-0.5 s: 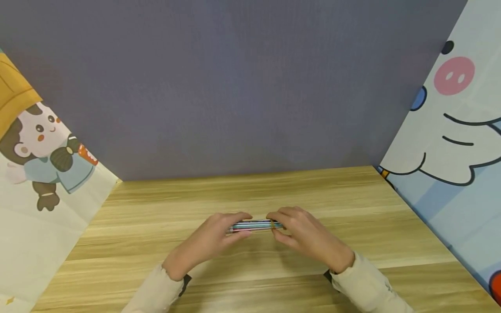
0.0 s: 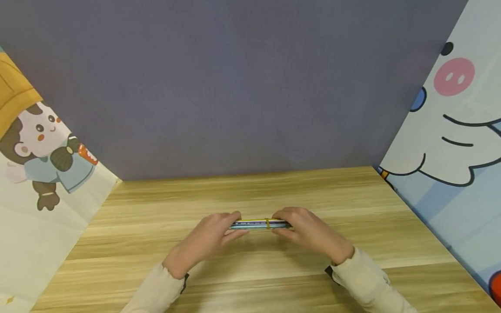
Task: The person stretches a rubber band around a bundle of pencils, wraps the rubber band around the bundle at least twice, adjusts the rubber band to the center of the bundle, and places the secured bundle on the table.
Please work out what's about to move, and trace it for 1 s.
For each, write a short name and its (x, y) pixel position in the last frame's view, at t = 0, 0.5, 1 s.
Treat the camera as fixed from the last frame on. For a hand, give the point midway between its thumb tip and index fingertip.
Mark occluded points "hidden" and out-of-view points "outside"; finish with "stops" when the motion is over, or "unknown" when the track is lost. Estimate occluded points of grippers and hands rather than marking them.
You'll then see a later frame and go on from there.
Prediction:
right hand: (274, 229) (279, 226) (282, 236)

